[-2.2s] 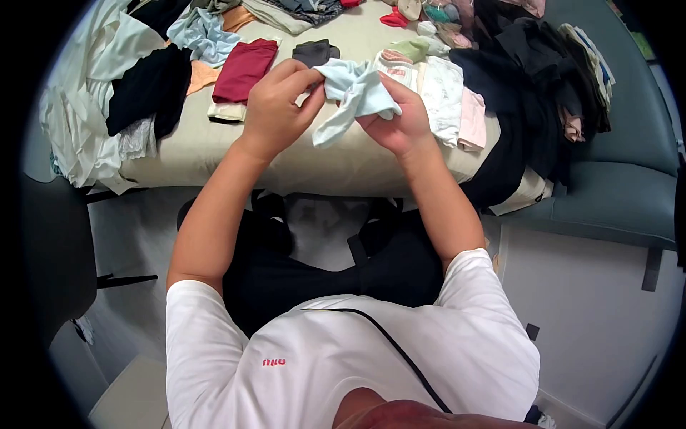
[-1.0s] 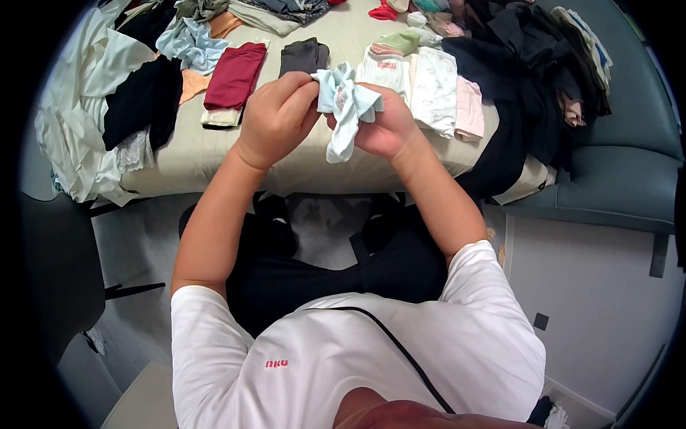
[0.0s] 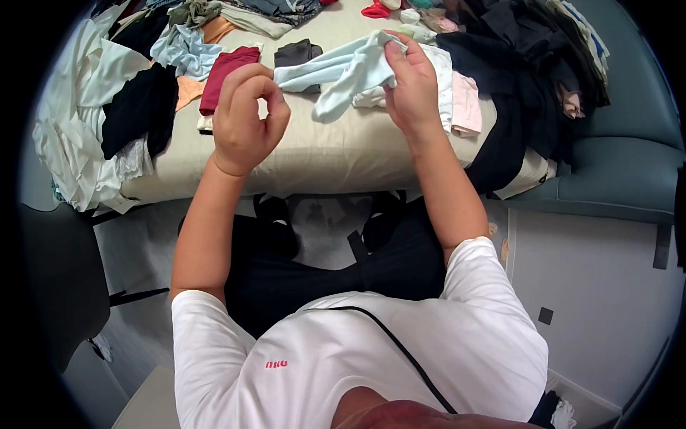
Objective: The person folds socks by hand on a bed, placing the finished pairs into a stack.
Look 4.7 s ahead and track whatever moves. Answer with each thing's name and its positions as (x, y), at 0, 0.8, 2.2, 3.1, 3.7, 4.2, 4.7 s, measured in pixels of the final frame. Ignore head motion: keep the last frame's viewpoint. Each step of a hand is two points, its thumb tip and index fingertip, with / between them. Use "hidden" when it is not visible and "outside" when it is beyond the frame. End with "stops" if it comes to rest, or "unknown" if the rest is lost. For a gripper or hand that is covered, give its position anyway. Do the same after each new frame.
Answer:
light blue pair of socks: (345, 73) (336, 72) (322, 89) (291, 119) (287, 129) (288, 129) (293, 126)
left hand: (275, 87)/(272, 82) (268, 70)/(269, 51) (282, 88)/(284, 87) (271, 112)/(264, 115) (268, 125)/(264, 130) (260, 143)/(273, 124) (276, 137)/(263, 136)
right hand: (391, 44)/(378, 35) (373, 63)/(362, 53) (352, 61)/(346, 61) (317, 111)/(330, 103) (314, 125)/(324, 114) (317, 118)/(323, 109) (329, 117)/(333, 110)

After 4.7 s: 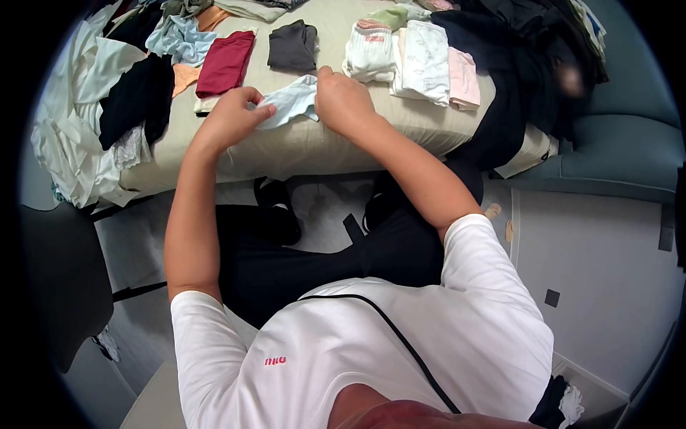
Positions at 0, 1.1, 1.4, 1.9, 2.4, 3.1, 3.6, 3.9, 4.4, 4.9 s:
light blue pair of socks: (289, 102) (297, 96) (275, 80) (278, 69) (270, 69) (289, 96) (280, 94) (297, 84) (299, 99) (299, 98)
left hand: (272, 112)/(260, 113) (296, 120)/(285, 102) (262, 67)/(266, 63) (250, 62)/(257, 59) (245, 58)/(249, 55) (268, 91)/(257, 83) (267, 90)/(250, 66) (290, 82)/(283, 63) (287, 96)/(294, 76) (291, 96)/(287, 87)
right hand: (325, 91)/(329, 85) (305, 84)/(308, 79) (302, 65)/(299, 53) (317, 54)/(317, 58) (304, 63)/(302, 77) (325, 98)/(326, 76) (287, 143)/(289, 101) (290, 146)/(297, 110) (313, 120)/(312, 95) (302, 131)/(305, 92)

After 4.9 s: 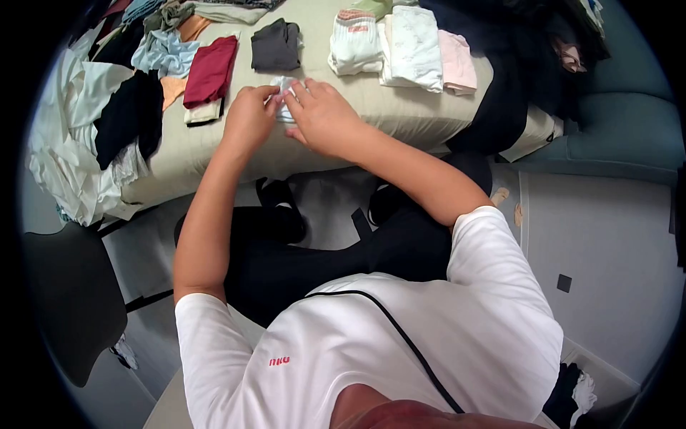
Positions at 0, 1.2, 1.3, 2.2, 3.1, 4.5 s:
light blue pair of socks: (284, 99) (359, 28) (356, 28) (337, 24) (356, 29) (356, 29)
left hand: (277, 97)/(273, 88) (351, 28)/(340, 28) (351, 25)/(342, 17) (339, 32)/(340, 23) (314, 15)/(310, 9) (220, 23)/(231, 16)
right hand: (291, 131)/(290, 92) (373, 26)/(390, 9) (372, 25)/(380, 2) (337, 64)/(351, 12) outside (258, 63)/(263, 48)

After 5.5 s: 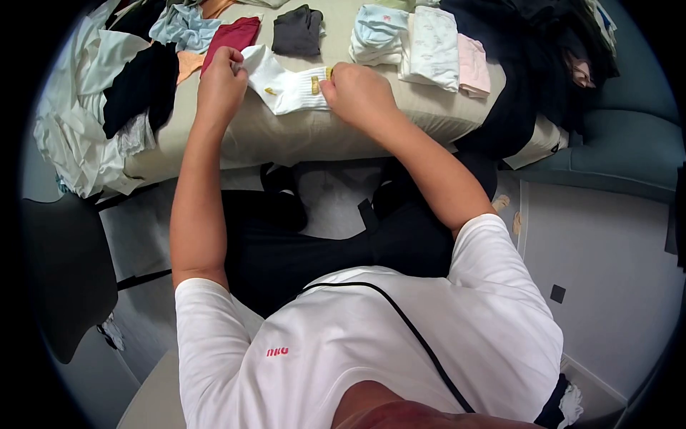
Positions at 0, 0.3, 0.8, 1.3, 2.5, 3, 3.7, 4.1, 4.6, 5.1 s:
white socks with yellow cuffs: (284, 86) (285, 86) (291, 81) (318, 72) (369, 24) (379, 31) (361, 38) (358, 44) (363, 32) (364, 43)
left hand: (241, 69)/(237, 58) (240, 66)/(232, 49) (261, 51)/(244, 27) (312, 94)/(310, 70) (350, 32)/(351, 35) (366, 33)/(357, 50) (369, 41)/(351, 53) (370, 46)/(356, 58) (370, 37)/(354, 55) (363, 39)/(351, 53)
right hand: (318, 85)/(339, 86) (321, 90)/(347, 81) (321, 85)/(342, 73) (326, 64)/(320, 74) (382, 3)/outside (381, 7)/outside (358, 7)/(376, 9) (357, 13)/(373, 16) (357, 4)/outside (345, 12)/outside

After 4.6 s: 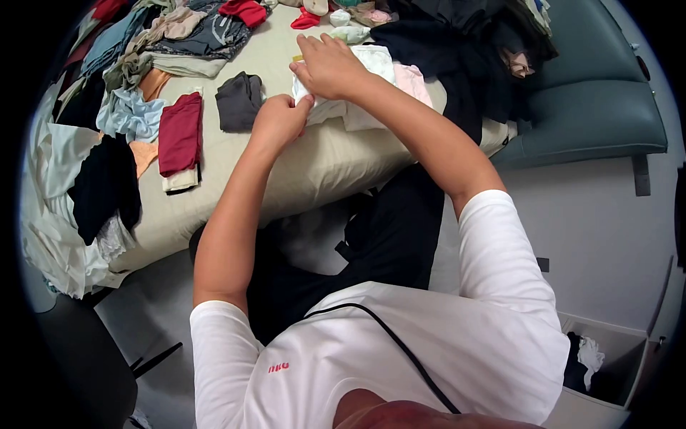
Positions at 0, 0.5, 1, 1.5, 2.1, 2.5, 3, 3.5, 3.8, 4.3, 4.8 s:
white socks with yellow cuffs: (303, 89) (306, 101) (314, 88) (325, 82) stops
beige socks with brown spots: (315, 5) (315, 5) (315, 5) (315, 5) outside outside (268, 119) (274, 183) (293, 177) (279, 179) (329, 197)
left hand: (312, 99)/(300, 119) (305, 102)/(296, 118) (315, 90)/(303, 56) (314, 96)/(310, 64) (293, 81)/(280, 53) (265, 65)/(252, 51) (228, 106)/(225, 107) (243, 173)/(249, 165) (274, 182)/(271, 167) (236, 155)/(242, 149) (166, 137)/(170, 124)
right hand: (293, 65)/(303, 37) (283, 79)/(298, 38) (309, 66)/(316, 30) (326, 44)/(326, 16) outside outside (276, 115)/(275, 112) (276, 180)/(269, 179) (292, 179)/(282, 164) (301, 187)/(299, 195) (328, 194)/(325, 206)

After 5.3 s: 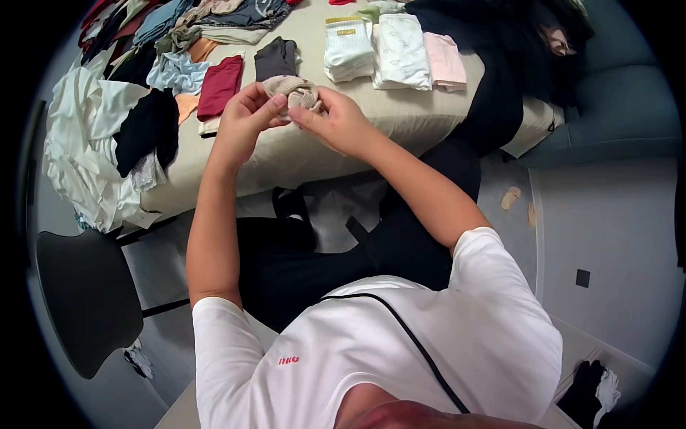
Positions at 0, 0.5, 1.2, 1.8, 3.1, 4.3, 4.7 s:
beige socks with brown spots: (294, 93) (290, 141) (283, 110) (308, 120) (286, 101) (306, 104) (287, 114)
left hand: (278, 94)/(281, 90) (225, 78)/(236, 79) (256, 73)/(255, 69) (310, 117)/(309, 93) (264, 75)/(268, 70) (299, 94)/(301, 78) (249, 73)/(252, 65)
right hand: (294, 115)/(301, 91) (308, 139)/(303, 135) (294, 129)/(304, 113) (304, 103)/(309, 98) (315, 98)/(299, 80) (302, 92)/(305, 70) (294, 156)/(292, 144)

